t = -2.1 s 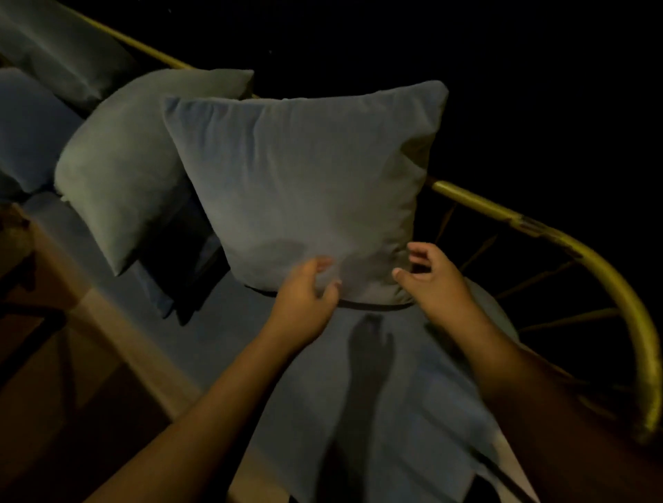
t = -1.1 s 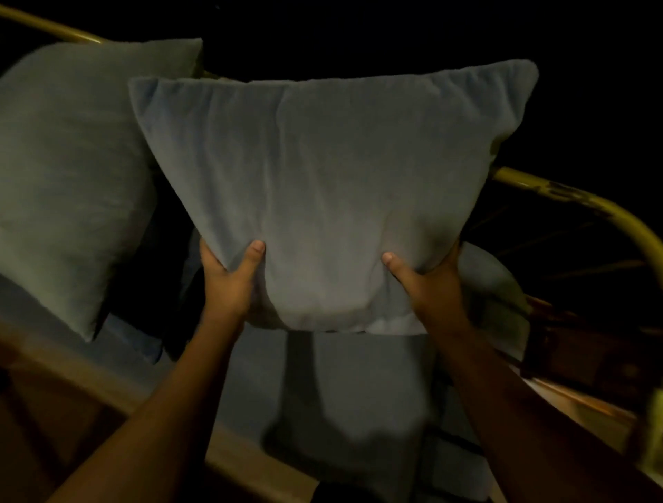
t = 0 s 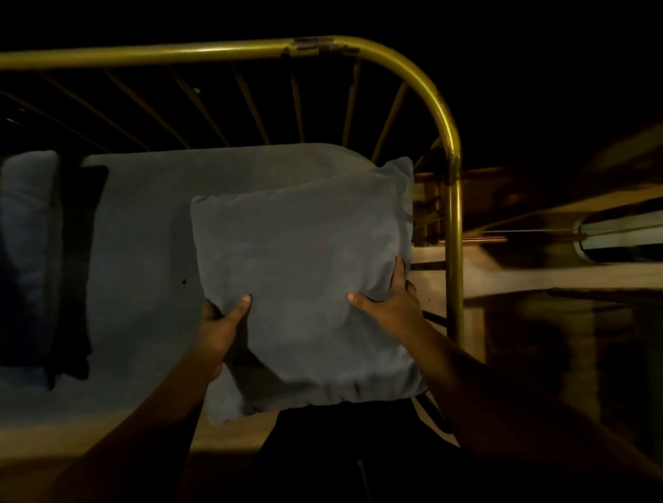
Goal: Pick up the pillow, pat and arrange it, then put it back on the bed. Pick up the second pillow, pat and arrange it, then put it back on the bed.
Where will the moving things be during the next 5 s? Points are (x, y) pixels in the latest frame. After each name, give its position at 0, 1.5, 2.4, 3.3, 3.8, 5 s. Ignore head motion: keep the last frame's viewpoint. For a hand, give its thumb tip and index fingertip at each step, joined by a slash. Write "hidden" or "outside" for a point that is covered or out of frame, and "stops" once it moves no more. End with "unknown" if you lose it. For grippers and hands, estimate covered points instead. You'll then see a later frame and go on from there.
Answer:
grey-green velvet pillow: outside outside outside (54, 106) outside (308, 118)
left hand: (251, 294)/(228, 296) outside outside outside unknown
right hand: (345, 292)/(401, 253) outside outside outside unknown

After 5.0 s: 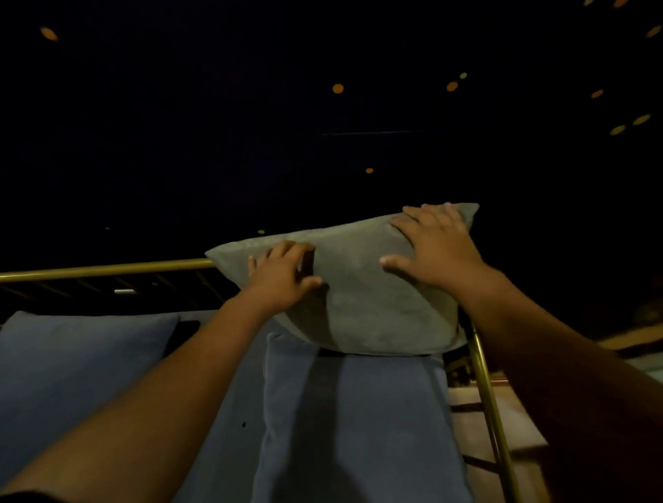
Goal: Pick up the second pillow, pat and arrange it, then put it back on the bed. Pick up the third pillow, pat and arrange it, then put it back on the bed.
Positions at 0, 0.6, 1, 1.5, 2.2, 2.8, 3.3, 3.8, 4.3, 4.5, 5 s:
grey-green velvet pillow: (357, 285) (376, 274) (377, 282) (365, 282) (351, 281) (178, 327) stops
blue velvet pillow: (73, 373) (73, 373) (73, 373) (73, 373) (73, 373) (73, 373) (73, 373) (70, 394) (90, 414) stops
left hand: (320, 277)/(312, 246) (315, 243)/(311, 241) (344, 277)/(329, 230) (296, 257)/(295, 253) (302, 278)/(285, 231) (65, 415)/(72, 383) outside (29, 389)/(9, 371) (4, 416)/outside (12, 426)/(4, 430) (7, 407)/(5, 415)
right hand: (380, 256)/(394, 214) (422, 238)/(442, 207) (415, 261)/(438, 224) (431, 238)/(435, 235) (391, 272)/(407, 233) (118, 387)/(131, 379) (44, 415)/(95, 380) (98, 401)/(145, 385) (123, 414)/(164, 396) (135, 410)/(176, 392) (114, 402)/(168, 378)

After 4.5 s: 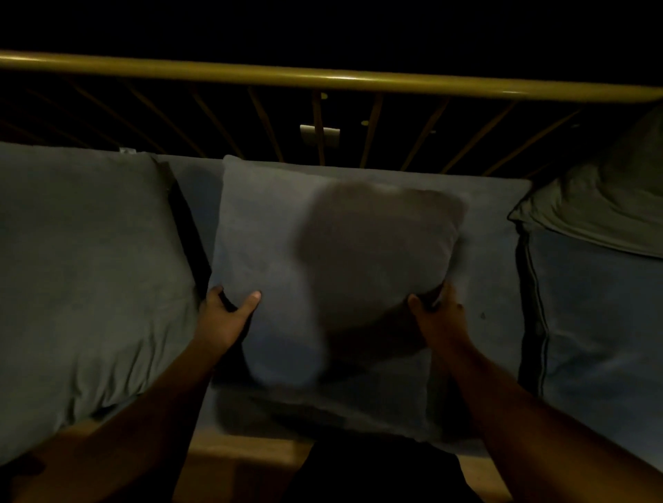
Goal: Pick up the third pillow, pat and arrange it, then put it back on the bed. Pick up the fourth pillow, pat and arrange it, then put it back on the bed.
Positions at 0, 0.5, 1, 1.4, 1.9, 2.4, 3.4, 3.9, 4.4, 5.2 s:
blue velvet pillow: (331, 290) (333, 286) (316, 322) (319, 320) (287, 334) stops
grey-green velvet pillow with tag: (88, 285) (88, 285) (88, 285) (88, 285) (88, 285) (119, 266) outside outside (321, 65) (327, 97)
left hand: (261, 291)/(231, 290) (249, 268)/(223, 272) (230, 298)/(216, 307) (282, 304)/(258, 269) (202, 327)/(177, 286) outside unknown
right hand: (407, 295)/(439, 279) (386, 283)/(440, 263) (359, 307)/(420, 283) (355, 311)/(383, 267) (273, 318)/(286, 284) (55, 270)/(122, 248) outside outside (396, 97)/(456, 73) (325, 103)/outside

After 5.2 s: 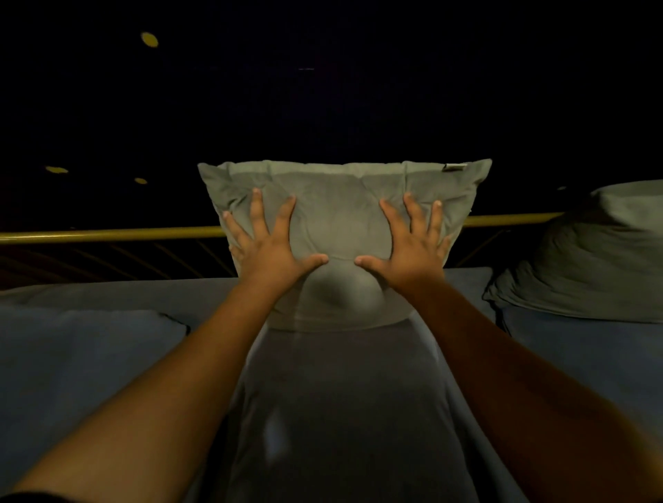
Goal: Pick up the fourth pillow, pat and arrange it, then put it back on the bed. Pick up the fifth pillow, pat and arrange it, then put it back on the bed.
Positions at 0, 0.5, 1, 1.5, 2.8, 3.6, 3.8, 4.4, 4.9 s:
blue velvet pillow: (73, 379) (73, 379) (73, 379) (78, 402) outside (306, 298) (319, 297) (337, 330) (348, 312)
left hand: (330, 255)/(290, 195) (292, 300)/(274, 259) (10, 428)/(16, 392) outside outside (267, 234)/(268, 236) (305, 241)/(296, 191) (357, 319)/(381, 278) (260, 328)/(276, 269)
right hand: (356, 257)/(385, 198) (344, 292)/(357, 251) (93, 399)/(114, 372) outside/(2, 401) outside (320, 270)/(451, 218) (341, 270)/(458, 229) (391, 309)/(499, 268) (319, 327)/(370, 278)

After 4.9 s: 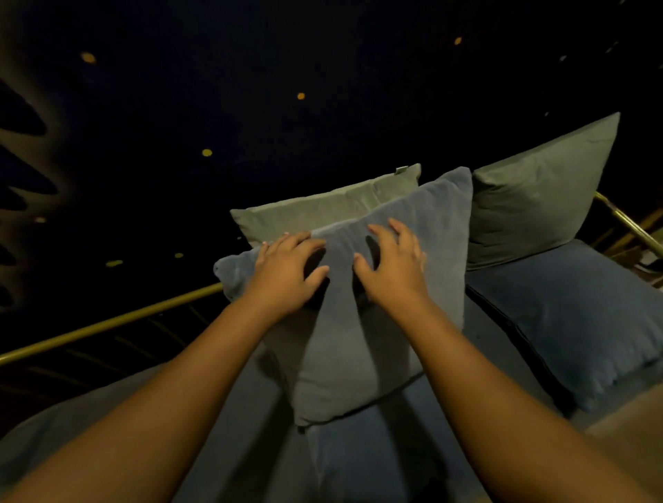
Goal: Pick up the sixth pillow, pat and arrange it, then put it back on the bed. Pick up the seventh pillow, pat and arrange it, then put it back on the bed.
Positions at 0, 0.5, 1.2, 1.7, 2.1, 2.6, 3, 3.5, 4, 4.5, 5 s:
blue velvet pillow: (357, 296) (334, 351) (334, 351) (334, 351) (334, 351) (334, 351) (334, 351) (352, 296) (349, 289) (222, 284) outside
left hand: (327, 264)/(323, 236) (18, 476)/(25, 454) outside outside outside outside (159, 375)/(165, 343) (279, 280)/(237, 278) (276, 264)/(268, 252) (47, 227)/(12, 198) outside
right hand: (357, 253)/(372, 223) (88, 440)/(95, 417) outside outside/(63, 452) outside/(65, 467) (25, 494)/(46, 470) (146, 370)/(156, 337) (365, 293)/(388, 265) (352, 284)/(397, 235) (148, 287)/(189, 209) outside

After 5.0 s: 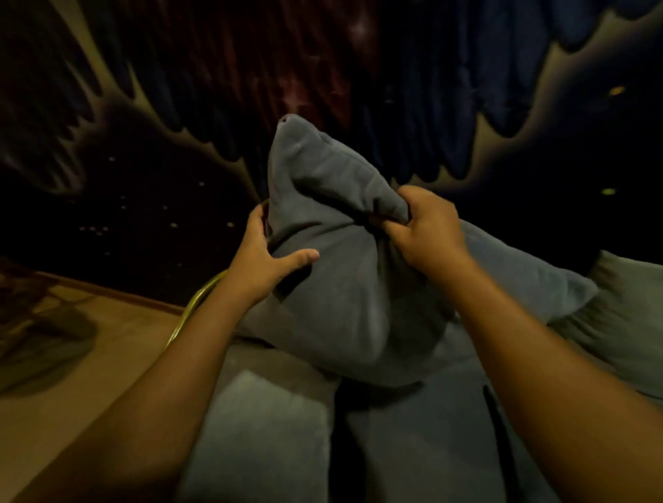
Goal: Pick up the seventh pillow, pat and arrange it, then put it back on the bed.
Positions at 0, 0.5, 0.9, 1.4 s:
blue velvet pillow: (373, 275) (261, 264) (265, 275) (268, 279)
left hand: (318, 244)/(271, 191) (219, 266)/(191, 237) (235, 269)/(212, 229) (231, 273)/(210, 246)
right hand: (372, 218)/(395, 222) (231, 233)/(244, 230) (241, 259)/(254, 231) (273, 278)/(286, 240)

